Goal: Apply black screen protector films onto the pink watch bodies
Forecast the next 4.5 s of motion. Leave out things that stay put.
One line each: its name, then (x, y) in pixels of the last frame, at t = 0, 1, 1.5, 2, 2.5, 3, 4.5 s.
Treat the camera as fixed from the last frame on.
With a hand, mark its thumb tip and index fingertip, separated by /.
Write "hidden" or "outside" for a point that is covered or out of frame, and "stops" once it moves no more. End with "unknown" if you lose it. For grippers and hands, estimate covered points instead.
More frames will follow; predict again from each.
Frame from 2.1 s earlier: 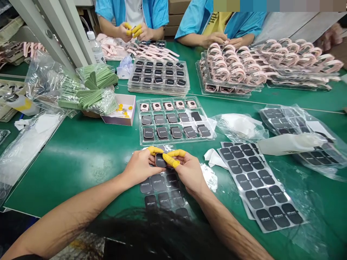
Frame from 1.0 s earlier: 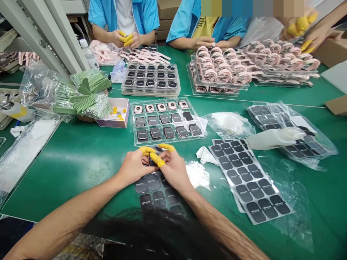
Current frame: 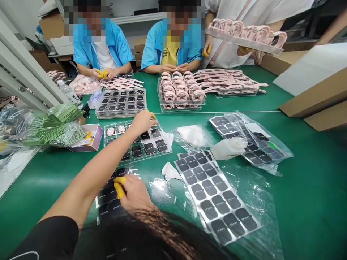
pink watch body: (150, 126) (152, 128) (114, 170) (105, 205) (114, 184) (110, 184) (120, 189)
white wiping cloth: (171, 172) (171, 172) (171, 172) (171, 172) (164, 173) (116, 181) (164, 172)
left hand: (157, 126)/(153, 121) (149, 132)/(150, 132) (122, 162)/(127, 159) (110, 213)/(117, 203) (119, 197)/(121, 175) (120, 200)/(116, 180) (124, 202)/(125, 182)
right hand: (116, 190)/(109, 185) (117, 187)/(113, 184) (126, 184)/(120, 174) (118, 204)/(117, 209) (160, 172)/(157, 169) (123, 178)/(120, 179) (114, 190)/(125, 184)

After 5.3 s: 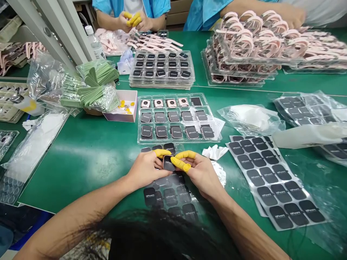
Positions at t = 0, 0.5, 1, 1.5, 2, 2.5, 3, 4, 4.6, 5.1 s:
pink watch body: (169, 163) (168, 162) (167, 164) (186, 98) (185, 100) stops
pink watch body: (183, 102) (183, 102) (183, 102) (185, 100) (186, 98) (185, 150) (172, 160) (167, 162) (172, 159) (166, 153)
white wiping cloth: (215, 152) (215, 152) (215, 152) (215, 152) (215, 152) (215, 152) (215, 152) (175, 164) (177, 146) (195, 149)
clear sheet of black films: (169, 192) (169, 192) (169, 192) (169, 192) (169, 192) (169, 192) (169, 192) (169, 192) (169, 192) (162, 191)
left hand: (170, 174)/(171, 156) (169, 173)/(170, 158) (172, 175)/(168, 157) (203, 107)/(192, 96) (181, 105)/(181, 102) (193, 138)/(184, 139) (179, 160)/(170, 151) (173, 177)/(173, 157) (177, 172)/(170, 155) (176, 164)/(166, 148)
right hand: (169, 163)/(174, 160) (170, 161)/(175, 156) (166, 157)/(174, 146) (161, 167)/(156, 163) (156, 168)/(153, 163) (192, 162)/(192, 151) (205, 170)/(200, 173) (176, 163)/(172, 163) (183, 151)/(182, 152) (156, 180)/(153, 171)

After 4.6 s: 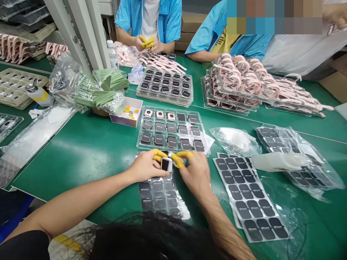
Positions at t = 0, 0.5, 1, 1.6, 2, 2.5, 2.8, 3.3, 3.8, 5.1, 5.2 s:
pink watch body: (166, 165) (162, 158) (162, 157) (168, 169) (168, 169) (169, 169) (168, 168) (166, 141) hidden (170, 116) (170, 116)
pink watch body: (171, 116) (171, 116) (171, 116) (171, 116) (171, 116) (171, 116) (171, 116) (171, 116) (172, 114) (160, 172) (157, 163)
white wiping cloth: (171, 155) (188, 160) stops
clear sheet of black films: (159, 192) (153, 193) (162, 185) stops
black screen protector film: hidden hidden (167, 200) (169, 170) (168, 170) (168, 170) (167, 169) (163, 142) hidden hidden hidden
left hand: (169, 177)/(164, 161) (169, 169)/(162, 154) (168, 169)/(162, 154) (166, 180)/(168, 166) (167, 180)/(167, 168) (167, 179)/(165, 170) (166, 179)/(167, 164) (173, 150)/(163, 136) (171, 118)/(170, 114) (171, 176)/(165, 173) (168, 169)/(162, 157)
right hand: (177, 159)/(176, 161) (149, 183)/(148, 174) (169, 187)/(168, 191) (169, 166)/(173, 166) (168, 165)/(171, 166) (169, 164)/(171, 165) (168, 165)/(173, 160) (159, 169)/(157, 166) (156, 170)/(155, 170) (189, 179)/(191, 174) (197, 175)/(200, 169)

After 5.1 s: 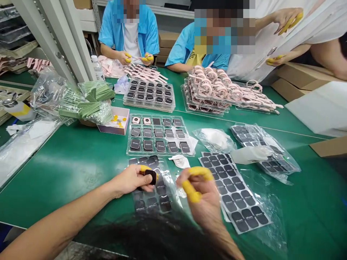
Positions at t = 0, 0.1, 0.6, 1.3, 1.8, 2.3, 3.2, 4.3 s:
pink watch body: (150, 177) (147, 168) (150, 169) (151, 168) (137, 150) (138, 154) (145, 162) (153, 173)
white wiping cloth: (179, 161) (179, 161) (153, 176) (154, 160) (168, 161) stops
clear sheet of black films: (152, 192) (152, 192) (152, 192) (152, 192) (152, 192) (146, 192) (151, 201) (154, 197)
left hand: (160, 179)/(156, 177) (158, 173)/(152, 162) (156, 185)/(154, 166) (156, 181)/(151, 168) (146, 162)/(141, 147) (148, 166)/(143, 149) (157, 175)/(148, 158) (156, 185)/(157, 167)
right hand: (177, 180)/(179, 175) (186, 176)/(188, 170) (160, 173)/(156, 171) (159, 163)/(156, 165) (164, 171)/(159, 160) (152, 176)/(148, 169) (153, 183)/(148, 187) (154, 169)/(157, 168)

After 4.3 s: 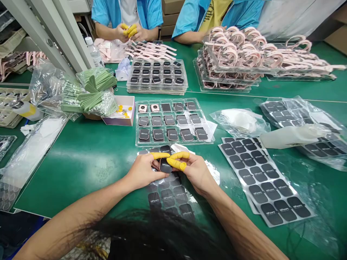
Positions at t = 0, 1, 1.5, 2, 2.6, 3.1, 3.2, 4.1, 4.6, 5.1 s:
pink watch body: (165, 165) (164, 163) (163, 164) (159, 157) (156, 128) (154, 111) (153, 108) stops
pink watch body: (155, 108) (155, 108) (155, 108) (155, 108) (155, 107) (174, 113) (173, 146) (158, 159) (159, 162) (160, 162)
white wiping cloth: (181, 149) (181, 149) (181, 149) (181, 149) (181, 149) (181, 149) (181, 149) (181, 149) (160, 164) (167, 161)
black screen protector film: (165, 165) (164, 163) (163, 164) (158, 157) hidden hidden hidden hidden hidden hidden
left hand: (169, 177)/(170, 158) (173, 176)/(166, 159) (170, 179)/(164, 161) (168, 168)/(156, 151) (159, 108)/(155, 102) (169, 115)/(166, 117) (176, 137)/(173, 137) (171, 174)/(161, 152) (165, 176)/(166, 158) (165, 176)/(166, 158)
right hand: (166, 161)/(169, 159) (167, 156)/(172, 147) (159, 163)/(166, 148) unknown

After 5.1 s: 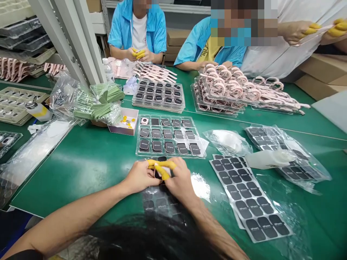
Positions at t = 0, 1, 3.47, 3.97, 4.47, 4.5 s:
pink watch body: (158, 172) (153, 160) (160, 171) stops
white wiping cloth: (164, 171) (198, 167) stops
left hand: (162, 185)/(164, 169) (160, 171)/(156, 157) (161, 181)/(162, 174) unknown

